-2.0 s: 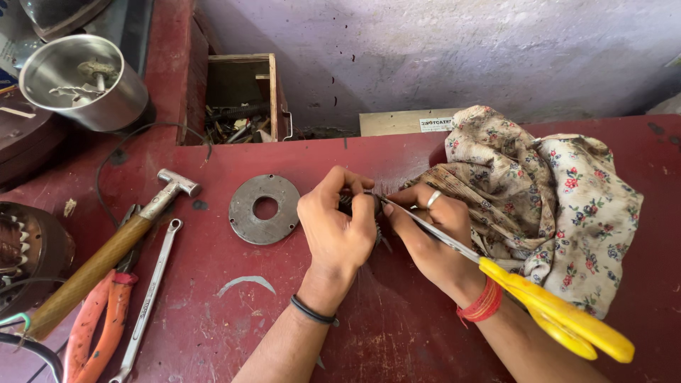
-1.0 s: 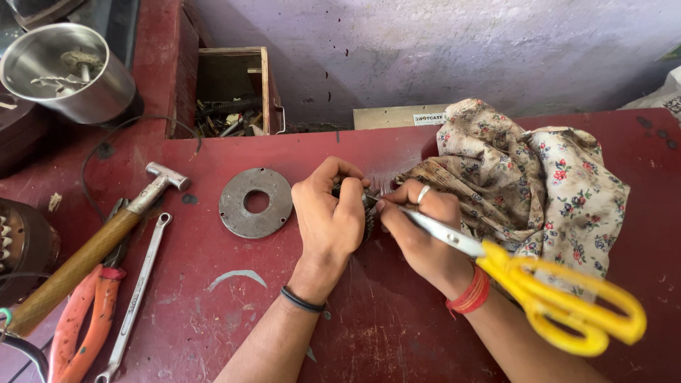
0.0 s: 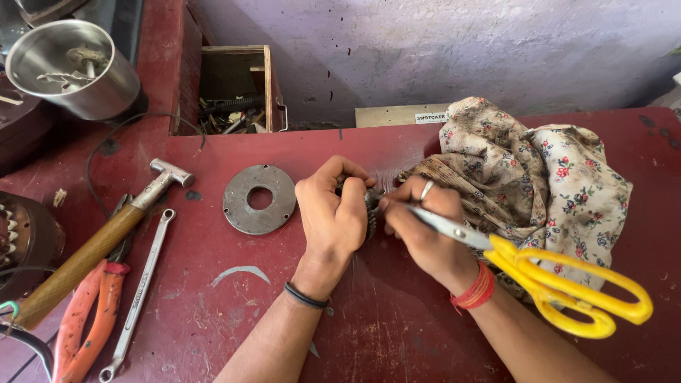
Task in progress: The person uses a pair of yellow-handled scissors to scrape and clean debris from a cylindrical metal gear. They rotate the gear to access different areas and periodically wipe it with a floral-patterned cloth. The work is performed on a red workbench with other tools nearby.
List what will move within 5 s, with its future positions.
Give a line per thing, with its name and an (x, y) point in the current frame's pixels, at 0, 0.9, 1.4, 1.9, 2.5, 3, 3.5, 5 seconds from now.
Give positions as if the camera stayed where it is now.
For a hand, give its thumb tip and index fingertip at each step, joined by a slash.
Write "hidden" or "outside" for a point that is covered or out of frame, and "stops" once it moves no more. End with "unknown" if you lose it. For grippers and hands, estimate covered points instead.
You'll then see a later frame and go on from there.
yellow-handled scissors: (502, 251) (515, 231) (515, 223) (514, 229) (512, 227) (516, 235) (517, 227) (504, 256)

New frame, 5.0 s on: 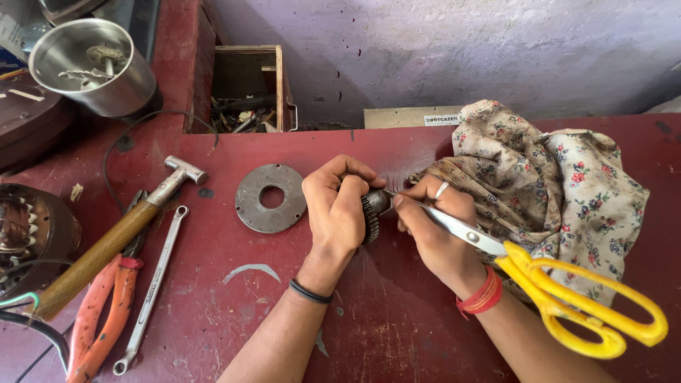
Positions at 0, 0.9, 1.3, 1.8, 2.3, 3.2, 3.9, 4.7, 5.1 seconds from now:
yellow-handled scissors: (514, 260) (505, 268) (511, 267) (511, 272) (508, 286) (499, 295) (508, 289) (515, 269) (516, 261)

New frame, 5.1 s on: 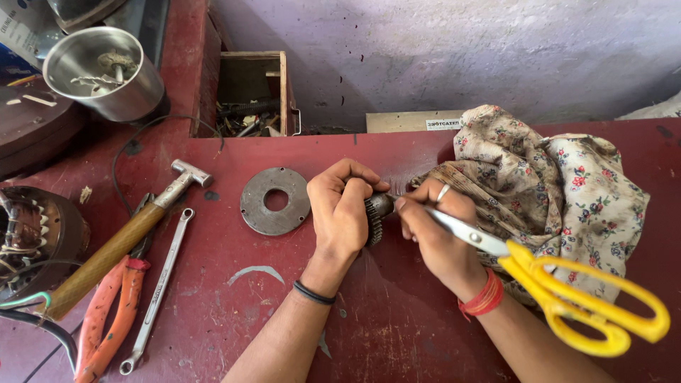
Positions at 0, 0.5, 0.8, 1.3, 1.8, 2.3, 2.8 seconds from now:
yellow-handled scissors: (517, 260) (516, 255) (551, 286) (396, 312) (376, 335) (413, 370) (413, 370)
cylindrical metal gear: (375, 214) (376, 212) (372, 212) (382, 204) (391, 222) (376, 220) (385, 224)
floral-patterned cloth: (543, 198) (543, 198) (543, 198) (543, 198) (543, 198) (559, 220) (521, 225)
left hand: (359, 186)/(377, 183) (361, 187)/(377, 185) (356, 189)/(373, 167) (366, 182)/(379, 156) (387, 190)/(390, 179) (364, 192)/(378, 175) (375, 192)/(381, 180)
right hand: (401, 206)/(402, 219) (398, 205)/(403, 217) (422, 224)/(424, 220) (398, 260)/(403, 255) (404, 287)/(409, 278) (480, 239)/(491, 214) (405, 227)/(405, 209)

